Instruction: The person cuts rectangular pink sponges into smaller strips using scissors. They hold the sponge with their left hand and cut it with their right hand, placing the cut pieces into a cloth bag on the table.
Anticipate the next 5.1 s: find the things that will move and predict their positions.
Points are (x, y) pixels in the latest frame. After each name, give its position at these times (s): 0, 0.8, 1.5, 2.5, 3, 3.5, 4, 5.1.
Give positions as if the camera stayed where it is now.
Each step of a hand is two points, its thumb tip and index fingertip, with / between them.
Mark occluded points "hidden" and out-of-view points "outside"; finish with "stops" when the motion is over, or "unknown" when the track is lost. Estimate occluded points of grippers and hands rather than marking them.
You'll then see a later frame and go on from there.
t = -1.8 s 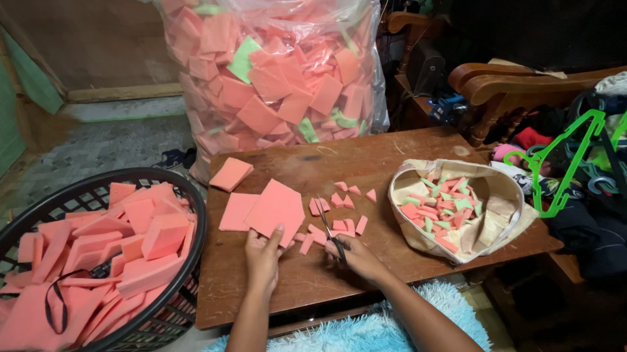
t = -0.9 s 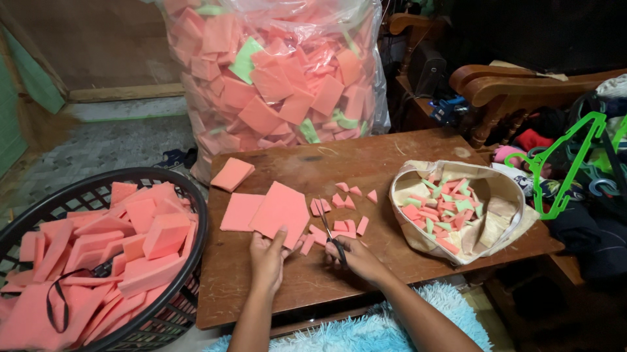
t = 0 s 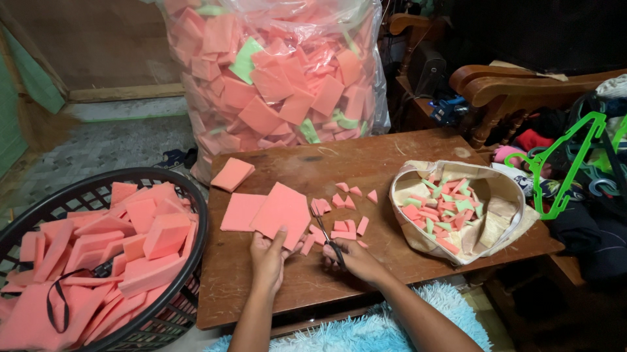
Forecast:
black-handled scissors: (327, 238) (328, 239) (327, 238) (330, 233) (330, 230) stops
flat pink sponge: (282, 215) (286, 212) (289, 214) (302, 217) (303, 219) (309, 223) (306, 222) (309, 230)
left hand: (283, 227)/(280, 220) (285, 225)/(281, 215) (287, 229)/(283, 216) (302, 232)/(284, 203) (301, 233)/(285, 204) (306, 238)/(294, 207) (303, 236)/(290, 206) (305, 241)/(296, 211)
right hand: (325, 249)/(326, 258) (325, 250)/(332, 256) (323, 250)/(335, 256) (326, 241)/(331, 253) (325, 240)/(332, 250) stops

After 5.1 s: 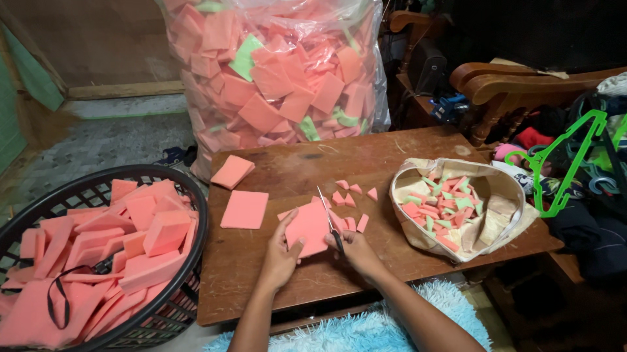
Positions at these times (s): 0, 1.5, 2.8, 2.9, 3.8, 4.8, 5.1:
flat pink sponge: (309, 229) (288, 217) (283, 213) (283, 213) (286, 213) (304, 220) (303, 221)
left hand: (304, 240)/(296, 210) (287, 227)/(273, 211) (285, 228)/(259, 209) (285, 227)/(259, 209) (286, 226)/(264, 207) (301, 235)/(284, 204) (300, 236)/(283, 205)
right hand: (327, 237)/(333, 247) (343, 222)/(332, 236) (329, 241)/(334, 251) (328, 241)/(335, 250) (334, 241)/(331, 245) (339, 251)/(347, 256) (337, 252)/(348, 257)

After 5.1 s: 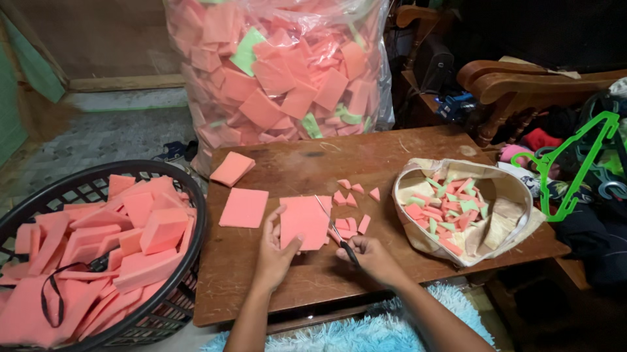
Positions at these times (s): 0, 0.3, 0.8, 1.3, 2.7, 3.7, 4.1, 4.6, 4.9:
left hand: (302, 237)/(285, 206) (308, 243)/(295, 212) (305, 242)/(292, 210) (308, 243)/(297, 212) (294, 231)/(269, 211) (299, 230)/(283, 212) (297, 230)/(281, 213) (306, 234)/(294, 216) (304, 233)/(291, 215)
right hand: (339, 253)/(350, 259) (341, 251)/(346, 258) (338, 251)/(348, 258) (337, 247)/(346, 256) (346, 237)/(348, 251) (334, 256)/(343, 262) stops

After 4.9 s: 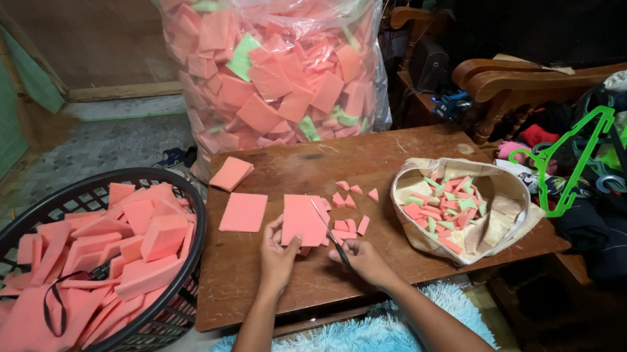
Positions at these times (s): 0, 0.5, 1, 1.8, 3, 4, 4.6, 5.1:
flat pink sponge: (304, 220) (312, 226) (309, 225) (314, 227) (295, 213) (286, 218) (300, 221) (295, 220)
left hand: (301, 234)/(287, 216) (308, 240)/(298, 220) (305, 238)/(295, 219) (310, 242)/(298, 220) (290, 228)/(281, 217) (296, 231)/(283, 215) (307, 238)/(283, 207) (303, 237)/(278, 206)
right hand: (331, 254)/(346, 261) (335, 250)/(336, 259) (333, 250)/(345, 260) (333, 246)/(339, 253) (334, 243)/(336, 254) (324, 257)/(338, 263) (329, 253)/(333, 261) (326, 255)/(339, 262)

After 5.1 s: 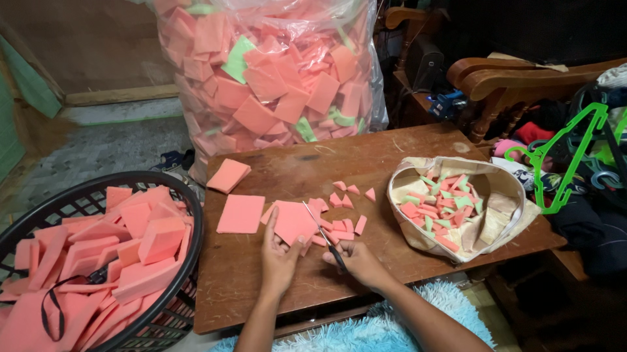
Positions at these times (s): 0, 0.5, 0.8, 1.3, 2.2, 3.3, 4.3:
flat pink sponge: (294, 222) (303, 225) (299, 226) (308, 228) (306, 230) (282, 218) (293, 221)
left hand: (302, 238)/(277, 208) (309, 244)/(289, 211) (305, 242)/(284, 210) (312, 246)/(294, 213) (309, 247)/(296, 212) (280, 231)/(265, 221) (296, 233)/(291, 226)
right hand: (325, 257)/(339, 264) (327, 256)/(332, 261) (325, 256)/(336, 262) (329, 251)/(330, 259) (327, 249)/(333, 257) (334, 254)/(326, 252) (327, 261)/(331, 262)

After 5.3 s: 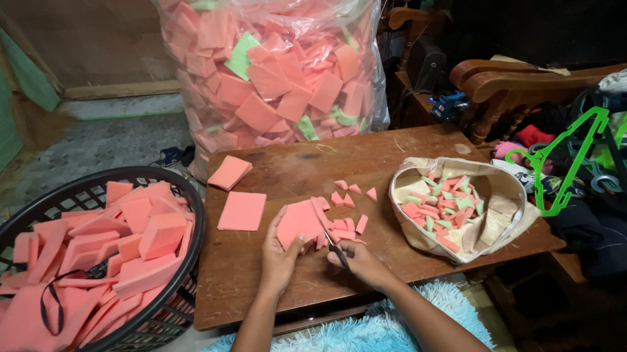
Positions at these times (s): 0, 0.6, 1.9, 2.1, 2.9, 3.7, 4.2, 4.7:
black-handled scissors: (328, 239) (330, 241) (328, 236) (332, 235) (336, 226) (323, 245) stops
flat pink sponge: (299, 224) (301, 228) (304, 229) (307, 233) (294, 222) (287, 221) (284, 222) (297, 225)
left hand: (304, 235)/(288, 208) (306, 238)/(292, 210) (306, 241)/(295, 213) (310, 246)/(302, 216) (294, 231)/(288, 221) (292, 230)/(289, 220) (290, 230)/(286, 221) (304, 236)/(300, 228)
right hand: (329, 258)/(333, 260) (330, 257)/(334, 260) (326, 252)/(336, 260) (330, 249)/(331, 255) (341, 231)/(336, 249) (323, 263)/(336, 267) stops

